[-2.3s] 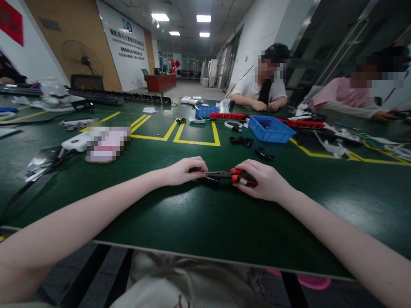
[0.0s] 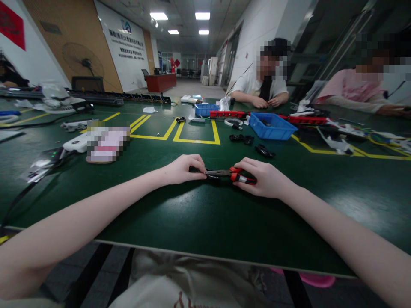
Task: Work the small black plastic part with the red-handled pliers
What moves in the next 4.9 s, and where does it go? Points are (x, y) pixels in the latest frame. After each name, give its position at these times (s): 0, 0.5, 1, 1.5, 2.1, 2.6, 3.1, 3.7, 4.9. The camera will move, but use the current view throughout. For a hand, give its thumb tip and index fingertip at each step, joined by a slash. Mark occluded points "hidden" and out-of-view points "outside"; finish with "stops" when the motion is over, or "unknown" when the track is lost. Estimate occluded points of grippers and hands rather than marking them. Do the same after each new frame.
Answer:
red-handled pliers: (231, 174) (232, 173) (233, 173) (233, 173) (232, 174) (234, 173) (241, 168) (244, 171) (246, 169)
left hand: (205, 178)/(206, 177) (205, 178)/(207, 177) (207, 177)/(208, 176) (207, 177)/(207, 176) (203, 179)/(214, 172) (203, 177)/(213, 173) (201, 177)/(208, 174) (205, 174)/(210, 175) (205, 176)/(205, 174)
right hand: (237, 182)/(233, 170) (239, 182)/(234, 170) (239, 182)/(235, 170) (240, 182)/(236, 169) (238, 183)/(235, 170) (241, 182)/(238, 169) (246, 175)/(244, 162) (256, 177)/(246, 158) (249, 171)/(243, 162)

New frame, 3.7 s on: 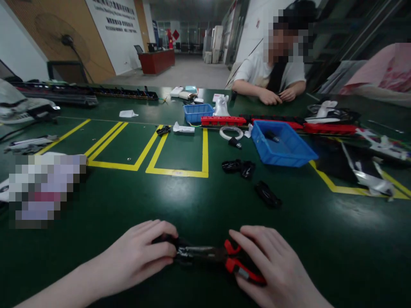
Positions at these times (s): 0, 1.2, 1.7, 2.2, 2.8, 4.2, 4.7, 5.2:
red-handled pliers: (226, 256) (231, 243) (232, 247) (233, 272) (224, 250) (203, 213) (206, 217) (208, 214)
small black plastic part: (180, 252) (175, 255) (173, 258) (177, 284) (178, 246) (177, 225) (179, 227) (181, 227)
left hand: (167, 257)/(175, 257) (165, 266)/(167, 258) (165, 263)/(167, 259) (167, 287)/(174, 283) (168, 248)/(173, 243) (177, 233)/(181, 227) stops
right hand: (244, 265)/(231, 234) (235, 246)/(228, 230) (224, 257)/(230, 237) (235, 262)/(234, 261) (226, 243)/(228, 242) (208, 207)/(212, 209) (209, 209)/(213, 212) (212, 208)/(215, 211)

